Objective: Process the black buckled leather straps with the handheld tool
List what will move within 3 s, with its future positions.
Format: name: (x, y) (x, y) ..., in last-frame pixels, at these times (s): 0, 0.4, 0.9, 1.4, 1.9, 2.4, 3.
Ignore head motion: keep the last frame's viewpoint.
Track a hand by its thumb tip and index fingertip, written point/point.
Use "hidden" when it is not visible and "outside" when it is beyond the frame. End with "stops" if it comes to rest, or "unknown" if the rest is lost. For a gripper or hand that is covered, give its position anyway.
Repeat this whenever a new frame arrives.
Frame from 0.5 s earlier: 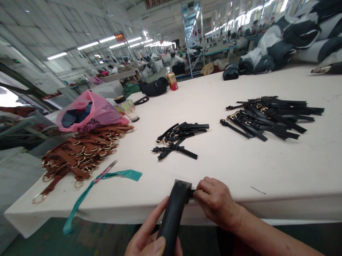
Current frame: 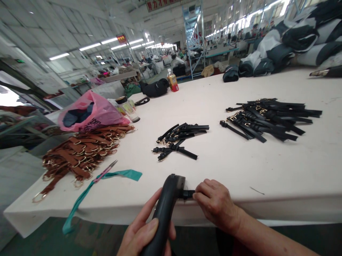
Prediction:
black electric trimmer: (165, 212) (166, 211) (167, 210) (158, 212) (148, 213) (159, 215) (159, 210)
black leather strap with gold buckle: (189, 194) (194, 193) (192, 194) (193, 194) (190, 186) (195, 183) (194, 183)
right hand: (199, 197)/(197, 201) (198, 197)/(196, 201) (197, 198)/(196, 201) (197, 198)/(195, 201) (196, 186)/(190, 181) (195, 181)/(192, 182) (195, 185)/(191, 182)

